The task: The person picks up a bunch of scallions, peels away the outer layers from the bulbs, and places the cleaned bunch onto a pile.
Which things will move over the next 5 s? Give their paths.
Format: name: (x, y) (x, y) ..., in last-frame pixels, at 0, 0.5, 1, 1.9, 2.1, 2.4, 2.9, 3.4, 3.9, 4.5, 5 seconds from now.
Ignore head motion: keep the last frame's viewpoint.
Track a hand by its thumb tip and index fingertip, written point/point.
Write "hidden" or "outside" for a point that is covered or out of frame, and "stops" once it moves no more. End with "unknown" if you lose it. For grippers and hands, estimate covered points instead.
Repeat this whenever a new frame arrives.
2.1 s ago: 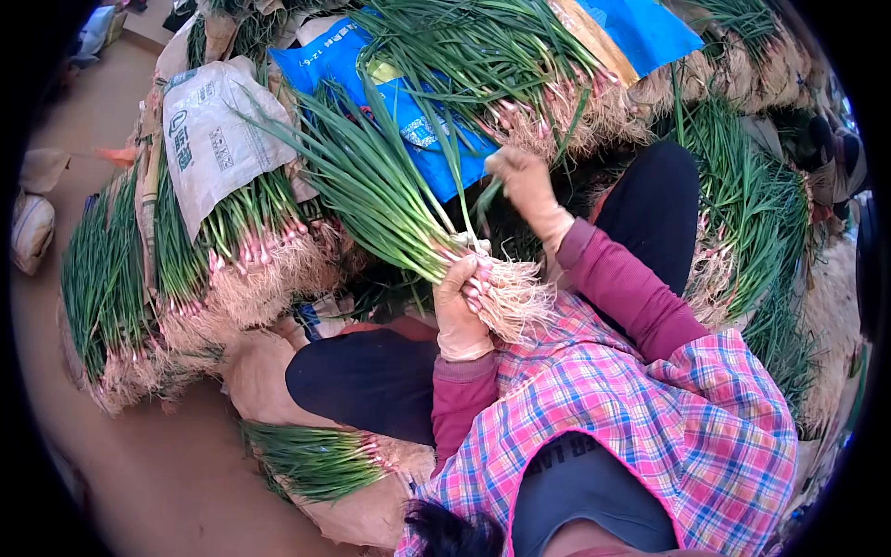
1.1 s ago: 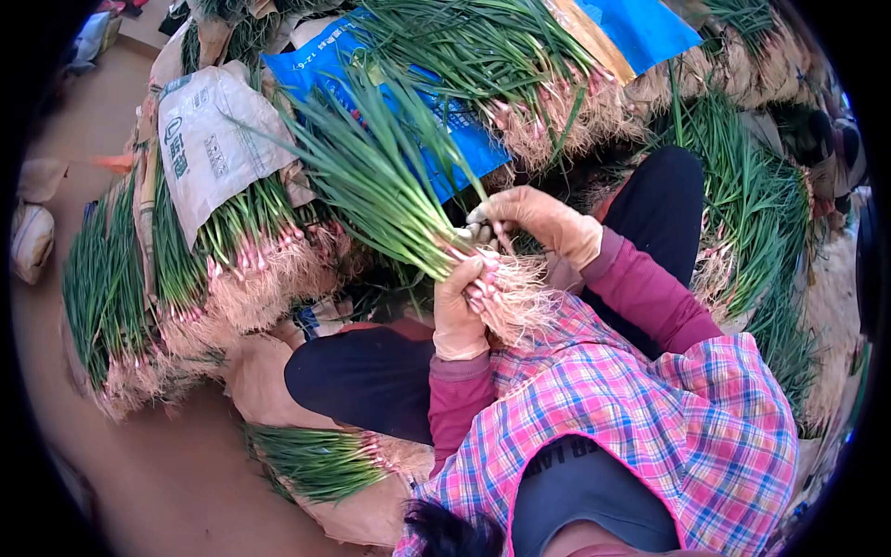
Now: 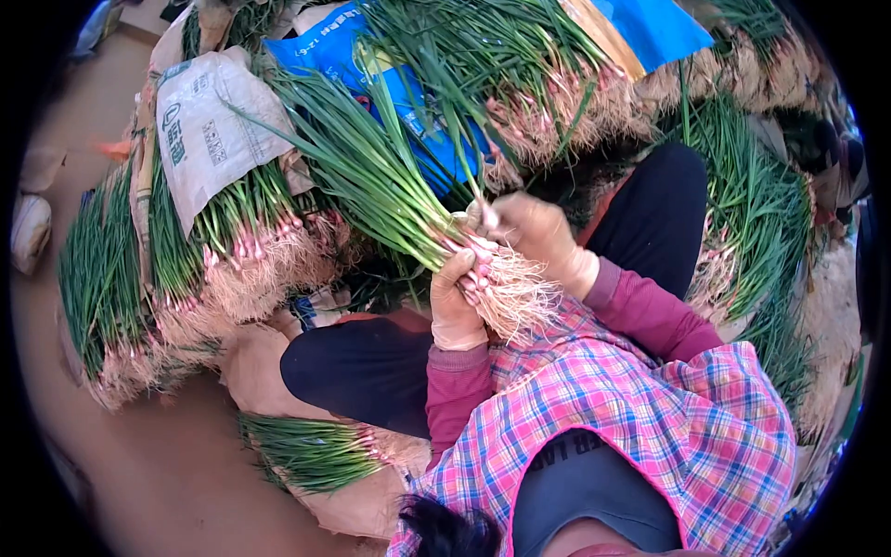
bunch of scallions: (406, 220) (411, 223) (405, 236) (425, 217) (410, 226) (410, 221) (417, 219) (404, 225) (426, 218) (415, 215) (430, 206)
single scallion: (457, 146) (462, 141) (443, 165) hidden hidden hidden hidden hidden hidden hidden hidden
single scallion: hidden hidden hidden hidden (470, 105) (468, 110) (469, 139) hidden hidden hidden hidden
single scallion: hidden hidden hidden hidden hidden hidden hidden (452, 95) (494, 137) hidden hidden
left hand: (466, 255)/(459, 213) (471, 262)/(464, 230) (458, 274)/(454, 233) (490, 255)/(483, 221) (455, 270)/(456, 222) (465, 256)/(451, 211) (479, 252)/(472, 214) (442, 279)/(441, 228) (478, 254)/(475, 209) (466, 263)/(463, 212) (490, 246)/(496, 218)
right hand: (500, 213)/(501, 201) (474, 188)/(464, 200) (487, 164)/(480, 170) (472, 166)/(471, 171) (470, 204)/(475, 213) (480, 156)/(486, 162) (486, 178)/(480, 188) (483, 130)/(490, 119) (522, 186)/(505, 191) (534, 247)/(526, 237) (506, 177)/(514, 175)

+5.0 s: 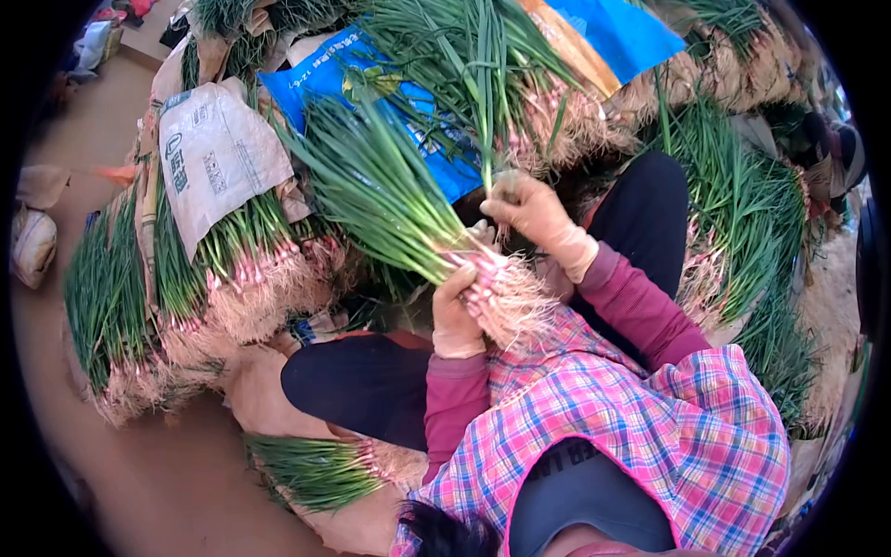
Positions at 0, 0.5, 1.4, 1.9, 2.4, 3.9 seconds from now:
bunch of scallions: (412, 230) (408, 243) (403, 247) (403, 246) (398, 253) (387, 246)
single scallion: (486, 132) (480, 158) hidden hidden hidden hidden
few thin scallions: hidden hidden (464, 131) (472, 143) (472, 143) (746, 168)
left hand: (469, 265)/(476, 238) (463, 277)/(470, 235) (439, 290)/(450, 234) (456, 281)/(464, 246) (430, 292)/(442, 246) (417, 289)/(419, 246)
right hand: (485, 199)/(493, 196) (497, 184)/(485, 193) (484, 182)/(496, 180) (449, 214)/(448, 220) (475, 208)/(486, 197) (742, 197)/(742, 183)

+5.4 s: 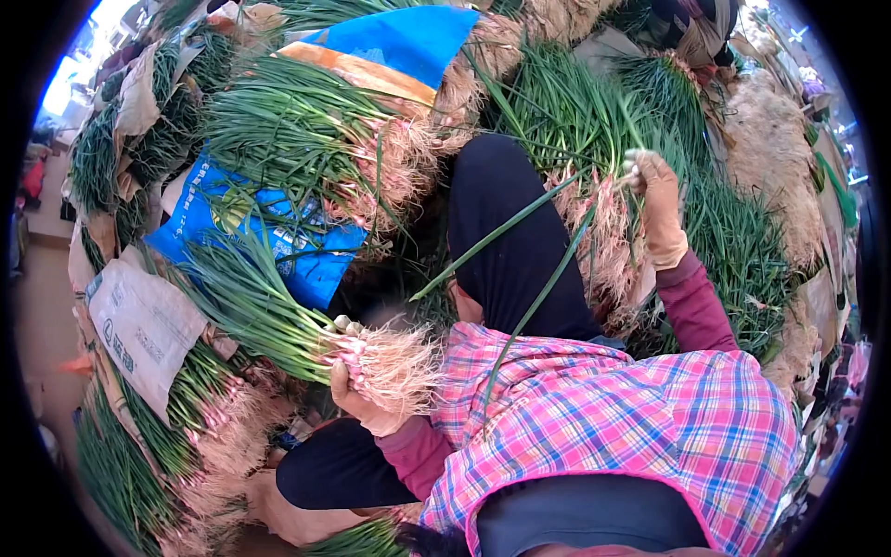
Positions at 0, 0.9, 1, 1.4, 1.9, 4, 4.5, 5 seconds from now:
bunch of scallions: (295, 336) (269, 372) (262, 377) (278, 369) (278, 365) (295, 360) (307, 347) (321, 323)
single scallion: hidden hidden hidden hidden hidden hidden (316, 210) (316, 245)
left hand: (336, 364)/(329, 325) (297, 414)/(286, 367) (297, 419)/(284, 371) (309, 398)/(301, 356) (319, 393)/(305, 351) (336, 373)/(312, 331) (358, 347)/(354, 313) (383, 333)/(376, 305)
right hand: (636, 152)/(626, 150) (589, 137)/(568, 134) (485, 268)/(465, 265) (343, 154)/(345, 142) (349, 183)/(364, 183) (378, 256)/(381, 249) (352, 260)/(357, 256) (330, 269)/(333, 263)

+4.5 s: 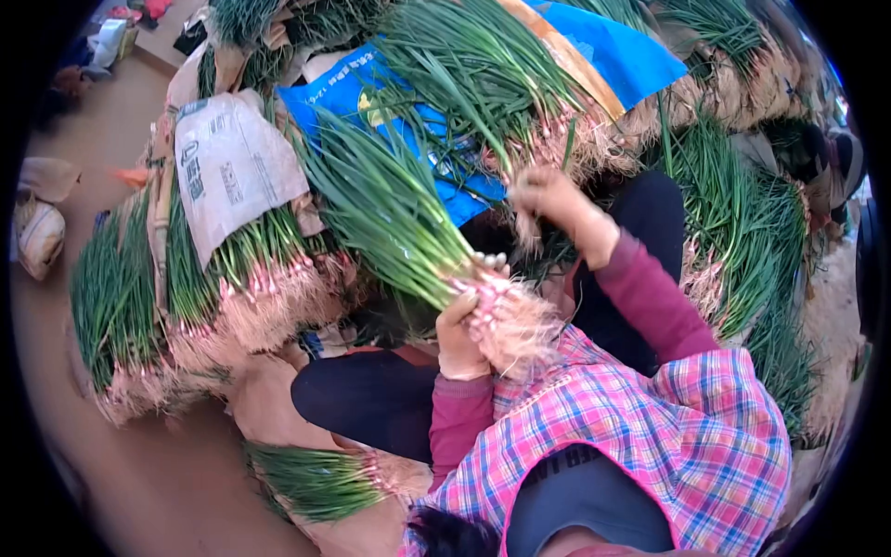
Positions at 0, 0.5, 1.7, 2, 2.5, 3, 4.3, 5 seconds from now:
bunch of scallions: (420, 259) (438, 245) (429, 248) (427, 242) (423, 252) (427, 249) (429, 242) (449, 239)
single scallion: (493, 142) (469, 173) hidden hidden hidden hidden hidden hidden
single scallion: hidden hidden (525, 82) (491, 137) (469, 173) hidden hidden hidden
left hand: (476, 284)/(483, 252) (495, 284)/(497, 256) (469, 290)/(472, 233) (481, 281)/(483, 238) (474, 290)/(474, 242) (466, 294)/(471, 237) (472, 291)/(469, 238) (496, 285)/(497, 236)
right hand: (502, 205)/(507, 203) (473, 201)/(474, 198) (536, 124)/(545, 126) (499, 193)/(500, 194) (495, 173)/(488, 165) (486, 174)/(488, 174) (560, 135)/(562, 130) (494, 188)/(492, 189)

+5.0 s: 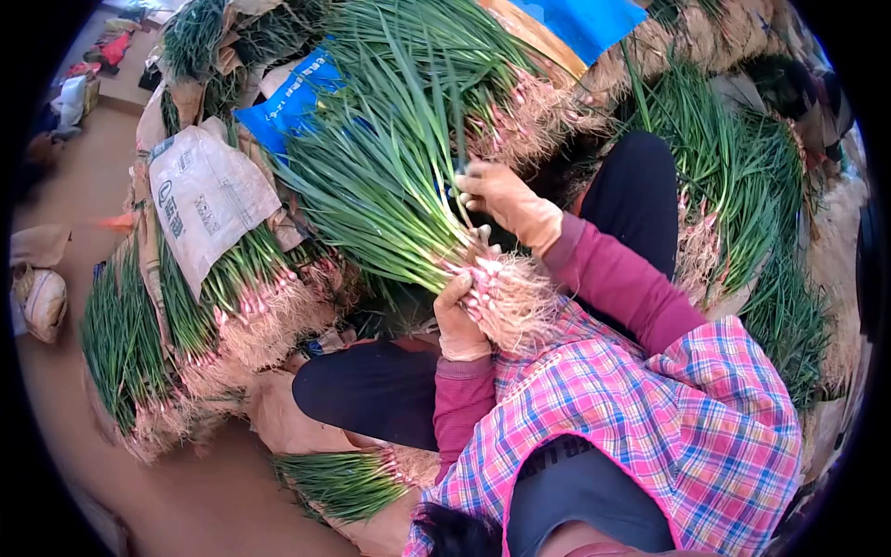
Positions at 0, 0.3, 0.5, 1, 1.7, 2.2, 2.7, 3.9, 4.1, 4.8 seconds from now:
bunch of scallions: (415, 238) (410, 248) (397, 244) (381, 252) (404, 232) (394, 236) (388, 244) (411, 244) stops
single scallion: hidden hidden hidden hidden (482, 40) (675, 81) hidden hidden hidden hidden
single scallion: hidden hidden hidden hidden hidden hidden (477, 59) (466, 142) (446, 162) hidden
left hand: (467, 278)/(465, 227) (452, 288)/(446, 234) (431, 296)/(444, 242) (427, 296)/(432, 238) (451, 285)/(443, 224) (435, 291)/(435, 228) (433, 297)/(430, 232) (463, 277)/(462, 234) (466, 274)/(468, 237) (445, 287)/(445, 234)
right hand: (459, 176)/(458, 178) (474, 166)/(466, 166) (443, 229)/(436, 237) (524, 71)/(529, 71) (511, 60)/(520, 60) (695, 135)/(690, 120) (508, 90)/(523, 90) (478, 176)/(478, 180) (469, 201)/(462, 204) (484, 191)/(489, 181)

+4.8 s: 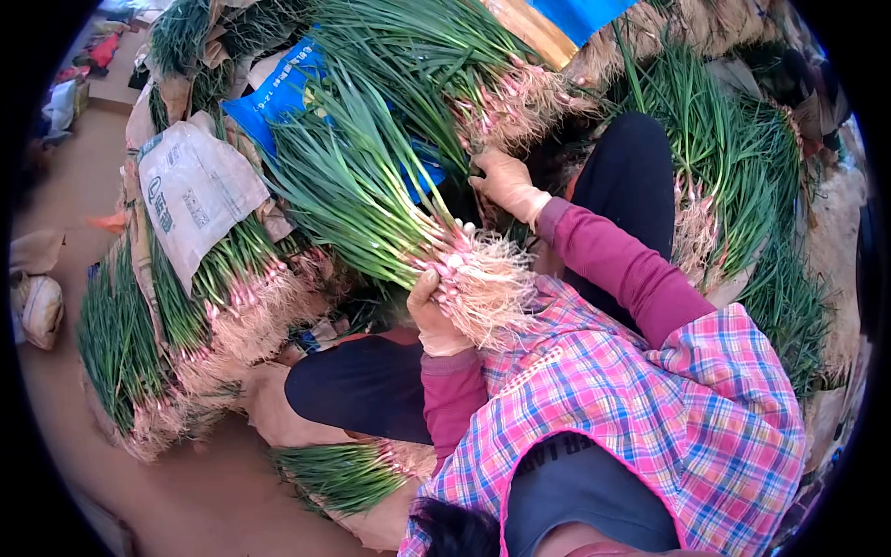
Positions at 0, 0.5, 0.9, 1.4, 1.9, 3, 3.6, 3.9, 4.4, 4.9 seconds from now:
bunch of scallions: (398, 231) (394, 230) (397, 235) (361, 243) (291, 255) (277, 365) hidden hidden hidden (302, 490)
left hand: (433, 272)/(433, 218) (438, 269)/(440, 218) (431, 272)/(428, 226) (368, 299)/(355, 230) (254, 406)/(298, 227) outside/(271, 358) unknown
right hand: (474, 174)/(479, 165) (447, 203)/(447, 203) (467, 174)/(467, 180) (466, 194)/(471, 199) (325, 168)/(331, 162) (429, 97)/(388, 161) (404, 200)/(406, 198) (298, 94)/(290, 83) (280, 90)/(267, 92) (376, 83)/(378, 90)

